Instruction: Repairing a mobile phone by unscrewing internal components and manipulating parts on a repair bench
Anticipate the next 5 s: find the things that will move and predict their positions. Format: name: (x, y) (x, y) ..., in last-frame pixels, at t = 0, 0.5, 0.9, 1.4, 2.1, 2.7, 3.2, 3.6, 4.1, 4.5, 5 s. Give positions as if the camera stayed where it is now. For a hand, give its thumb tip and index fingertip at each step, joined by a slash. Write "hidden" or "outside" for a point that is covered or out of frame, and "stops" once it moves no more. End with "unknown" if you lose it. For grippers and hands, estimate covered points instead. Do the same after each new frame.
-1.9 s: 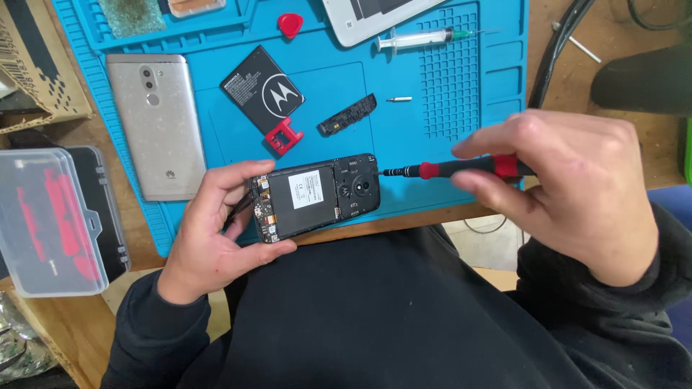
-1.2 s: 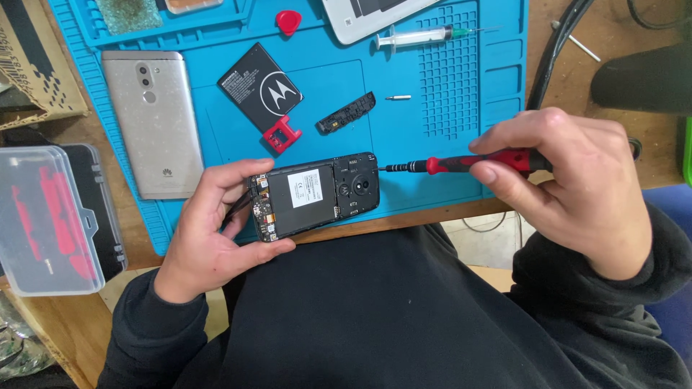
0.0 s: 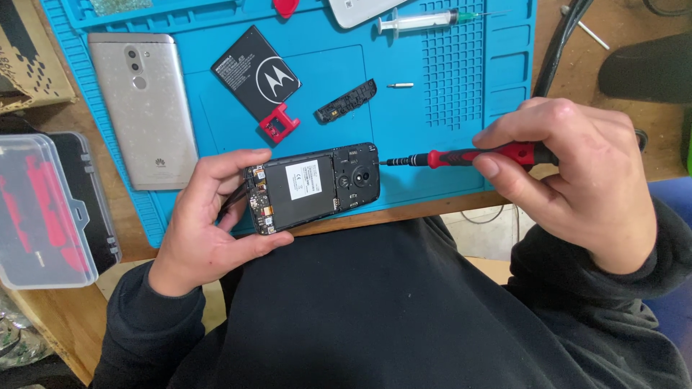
red and black precision screwdriver: (481, 157) (481, 157) (479, 158) (478, 159) (479, 155) (488, 151) (478, 159) (433, 122) (389, 157) (383, 159) (382, 161)
black curved tweezers: (232, 201) (232, 200) (233, 200) (232, 200) (231, 201) (229, 204) (227, 207) (173, 215) (181, 196) (197, 198) (201, 195)
left hand: (285, 243)/(261, 160) (283, 243)/(262, 160) (284, 243)/(261, 161) (284, 242)/(261, 161) (284, 242)/(262, 159) (285, 238)/(255, 160) (276, 238)/(242, 160) (202, 209)/(208, 192) (215, 195)/(225, 158) (230, 199)/(245, 165) (235, 195)/(245, 168)
right hand: (479, 157)/(493, 135) (477, 160)/(493, 137) (485, 166)/(484, 139) (470, 161)/(476, 141) (466, 179)/(486, 123) (505, 150)/(513, 123) (513, 155)/(514, 136) (452, 151)/(469, 132) (409, 175)/(426, 158) stops

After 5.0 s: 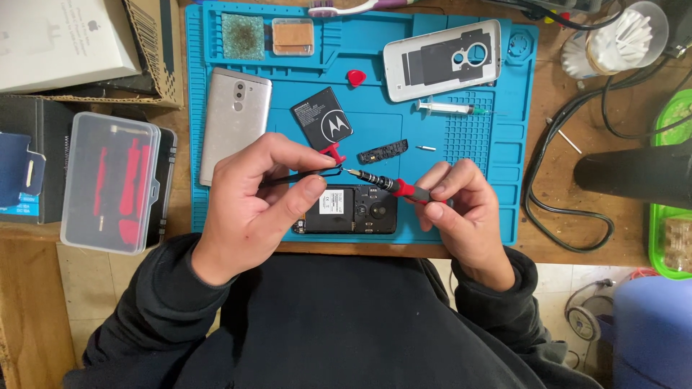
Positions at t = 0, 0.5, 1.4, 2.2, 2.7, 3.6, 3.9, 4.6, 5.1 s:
red and black precision screwdriver: (412, 192) (411, 193) (461, 169) (518, 144) (526, 196) (463, 170) (459, 169) (415, 190) (425, 195)
black curved tweezers: (294, 178) (291, 179) (282, 168) (281, 196) (281, 215) (283, 222) stops
left hand: (321, 181)/(325, 169) (317, 178)/(323, 171) (300, 158)/(299, 161) (314, 212)/(297, 185) (325, 232)/(307, 182) (319, 227)/(307, 196) (317, 224)/(306, 198) stops
right hand: (429, 206)/(443, 198) (430, 206)/(443, 198) (479, 185)/(490, 180) (511, 180)/(540, 177) (543, 217)/(568, 199) (465, 173)/(523, 161) (459, 174)/(522, 161) (413, 202)/(438, 197) (403, 185)/(425, 163)

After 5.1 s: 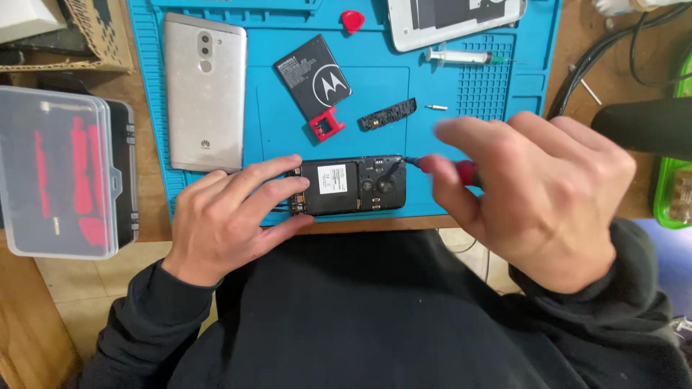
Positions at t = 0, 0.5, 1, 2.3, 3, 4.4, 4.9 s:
opened black smartphone: (346, 185) (346, 185) (346, 185) (374, 178) (365, 175) (362, 176) (363, 190)
red and black precision screwdriver: (449, 170) (439, 162) hidden (505, 161) (506, 157) (510, 158) (508, 172)
left hand: (316, 210)/(301, 181) (312, 208)/(300, 183) (312, 207)/(298, 183) (405, 189)/(388, 134) (396, 183)/(378, 142) (393, 183)/(376, 143) (376, 222)/(352, 151)
right hand: (423, 160)/(447, 131) (406, 159)/(443, 145) (435, 169)/(413, 149) (527, 146)/(511, 132) (494, 173)/(522, 124) (502, 165)/(509, 151) (523, 177)/(516, 163)

